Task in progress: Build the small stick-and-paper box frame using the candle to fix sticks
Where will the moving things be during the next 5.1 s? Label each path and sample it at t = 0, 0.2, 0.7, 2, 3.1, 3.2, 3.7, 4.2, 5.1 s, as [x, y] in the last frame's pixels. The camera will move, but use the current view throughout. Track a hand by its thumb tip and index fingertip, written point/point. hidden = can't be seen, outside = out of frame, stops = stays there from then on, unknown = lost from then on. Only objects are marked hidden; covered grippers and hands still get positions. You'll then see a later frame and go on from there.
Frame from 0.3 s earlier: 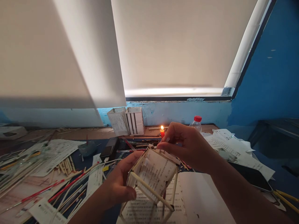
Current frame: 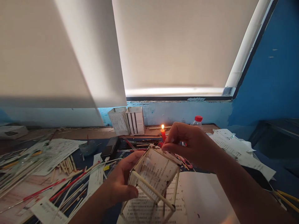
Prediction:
short translucent glue stick: [162, 150] [166, 153] [176, 160] [165, 128] [165, 128] [165, 128] [165, 128] [168, 127] [176, 147]
left hand: [134, 196]/[150, 156] [133, 196]/[150, 155] [130, 198]/[150, 153] [133, 200]/[144, 153] [133, 198]/[144, 152] [134, 198]/[144, 152] [133, 200]/[145, 153] [131, 199]/[143, 153] [129, 193]/[148, 151]
right hand: [162, 150]/[171, 147] [168, 155]/[176, 151] [171, 157]/[180, 153] [167, 129]/[165, 127] [168, 129]/[166, 127] [168, 129]/[166, 127] [168, 129]/[166, 126] [172, 121]/[171, 125] [177, 140]/[175, 142]

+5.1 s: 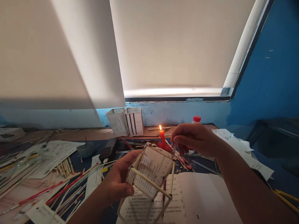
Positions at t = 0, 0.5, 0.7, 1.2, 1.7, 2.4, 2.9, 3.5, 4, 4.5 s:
stick-and-paper box frame: [148, 182] [148, 182] [148, 182] [148, 182] [149, 183] [149, 183] [146, 180] [145, 189] [156, 191] [155, 194]
short translucent glue stick: [174, 148] [173, 148] [173, 149] [169, 149] [165, 147] [163, 142] [168, 132] hidden hidden hidden
left hand: [127, 195]/[147, 152] [127, 195]/[147, 152] [126, 197]/[147, 152] [127, 196]/[148, 152] [125, 203]/[149, 153] [127, 199]/[151, 153] [125, 187]/[144, 151] [128, 183]/[144, 147] outside/[142, 153] outside/[144, 156]
right hand: [175, 141]/[173, 143] [173, 141]/[172, 145] [174, 143]/[172, 147] [169, 143]/[166, 145] [164, 141]/[163, 144] [164, 136]/[162, 140] [173, 130]/[170, 130] [173, 159]/[170, 160] [172, 172]/[166, 154] [161, 167]/[163, 165]

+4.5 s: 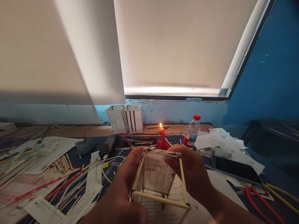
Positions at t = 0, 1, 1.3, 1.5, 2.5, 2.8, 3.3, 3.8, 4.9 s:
left hand: outside/[147, 151] outside/[147, 151] outside/[147, 152] outside/[150, 153] outside/[148, 151] outside/[146, 150] [145, 218]/[147, 150] [140, 212]/[145, 149] [141, 198]/[149, 149]
right hand: [164, 161]/[166, 160] [164, 160]/[165, 155] [161, 161]/[160, 157] [159, 162]/[158, 155] [159, 161]/[159, 154] [164, 160]/[162, 155] [165, 160]/[165, 150] [168, 159]/[167, 151] [169, 156]/[168, 153]

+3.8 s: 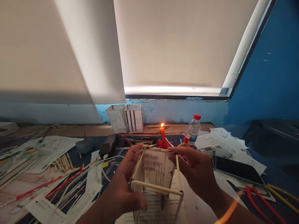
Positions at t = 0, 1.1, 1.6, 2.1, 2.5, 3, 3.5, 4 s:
stick-and-paper box frame: [156, 183] [159, 183] [154, 178] [150, 173] [146, 170] [145, 172] [146, 169] [151, 172]
small red-handled craft knife: hidden hidden hidden hidden [184, 153] [185, 145] [175, 144] [175, 147]
left hand: [139, 212]/[145, 148] [141, 198]/[148, 148] unknown
right hand: [168, 158]/[167, 150] [170, 156]/[168, 152] [174, 155]/[173, 158] [185, 150]/[185, 155] [183, 159]/[182, 156] [188, 152]/[183, 145] [179, 151]/[169, 145] [181, 154]/[172, 148]

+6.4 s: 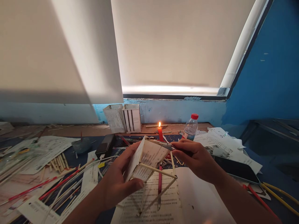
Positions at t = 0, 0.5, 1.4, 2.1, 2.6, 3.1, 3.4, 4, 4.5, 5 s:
small red-handled craft knife: [167, 147] [167, 148] [169, 147] [167, 145] [166, 144] [165, 144] [166, 145] [163, 144] [162, 143] [160, 142]
right hand: [172, 152]/[168, 153] [172, 154]/[167, 150] [172, 153]/[164, 153] [170, 151]/[164, 153] [170, 149]/[166, 154] [168, 149]/[162, 151] [168, 150]/[162, 152] [166, 149]/[164, 158] [165, 148]/[162, 155] [163, 148]/[156, 150]

